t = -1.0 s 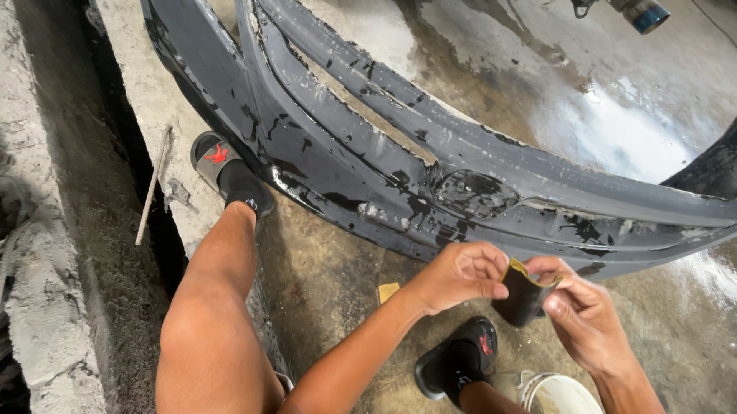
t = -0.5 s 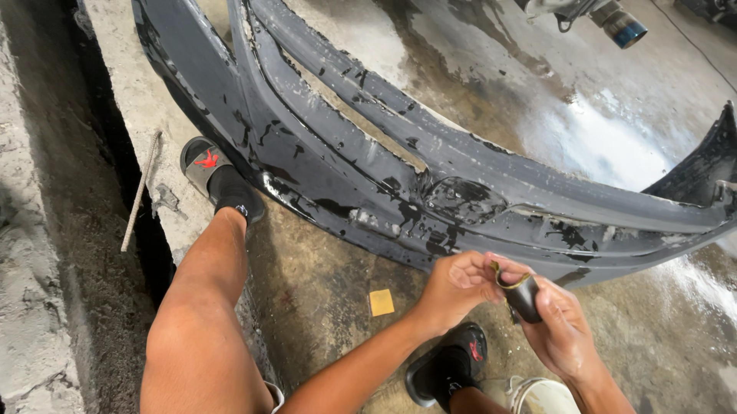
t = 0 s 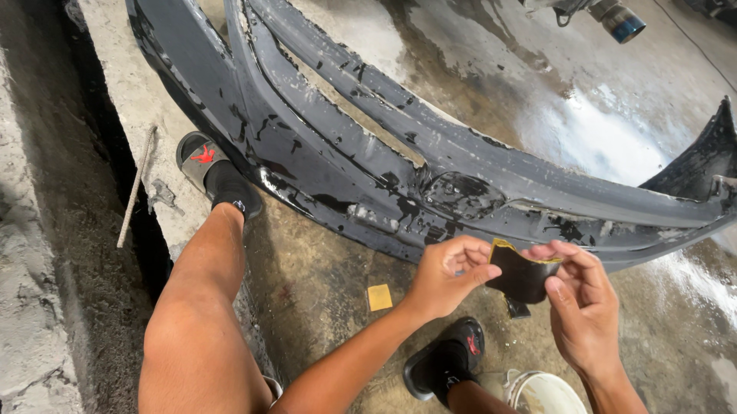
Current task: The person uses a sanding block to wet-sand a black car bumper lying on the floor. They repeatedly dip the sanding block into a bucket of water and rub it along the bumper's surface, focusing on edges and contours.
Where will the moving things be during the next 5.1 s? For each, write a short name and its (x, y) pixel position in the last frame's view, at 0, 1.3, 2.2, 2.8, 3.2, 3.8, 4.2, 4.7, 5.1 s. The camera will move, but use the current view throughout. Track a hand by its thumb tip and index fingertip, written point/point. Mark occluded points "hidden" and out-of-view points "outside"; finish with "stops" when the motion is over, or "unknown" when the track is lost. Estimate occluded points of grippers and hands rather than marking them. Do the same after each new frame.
black sandpaper with yellow backing: (522, 274) (512, 276) (504, 279) (494, 265) (497, 273) (498, 276) (513, 283) (502, 272) (502, 279)
left hand: (494, 271)/(490, 255) (493, 276)/(493, 247) (486, 280)/(492, 243) (476, 274)/(474, 264) (483, 282)/(480, 272) (468, 263)/(467, 257) (477, 273)/(481, 265) (480, 287)/(489, 250) (488, 289)/(492, 249)
right hand: (550, 283)/(550, 253) (517, 288)/(528, 256) (490, 310)/(521, 253) (492, 301)/(523, 250) (501, 294)/(516, 258) (531, 295)/(532, 272) (547, 289)/(507, 270) (516, 292)/(489, 272) (495, 306)/(495, 275)

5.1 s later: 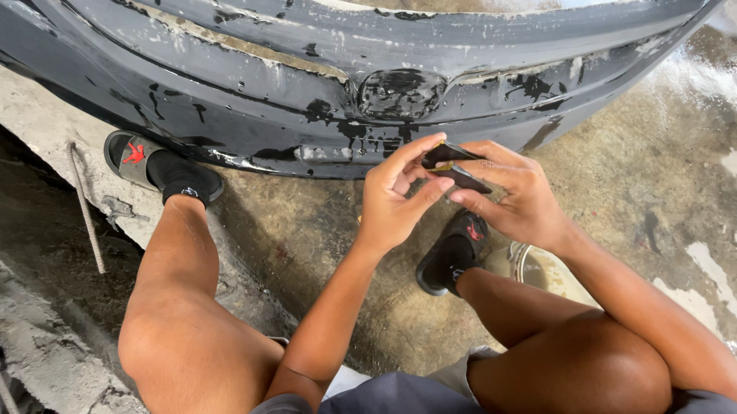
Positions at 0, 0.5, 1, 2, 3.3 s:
black sandpaper with yellow backing: (456, 167) (455, 171) (454, 169) (466, 172) (547, 265)
left hand: (446, 183)/(437, 138) (439, 179)/(431, 140) (447, 178)/(438, 142) (451, 177)/(451, 158) (317, 52)/(310, 12)
right hand: (457, 198)/(448, 165) (456, 214)/(444, 197) (454, 202)/(442, 179) (459, 192)/(452, 166) (547, 276)/(536, 261)

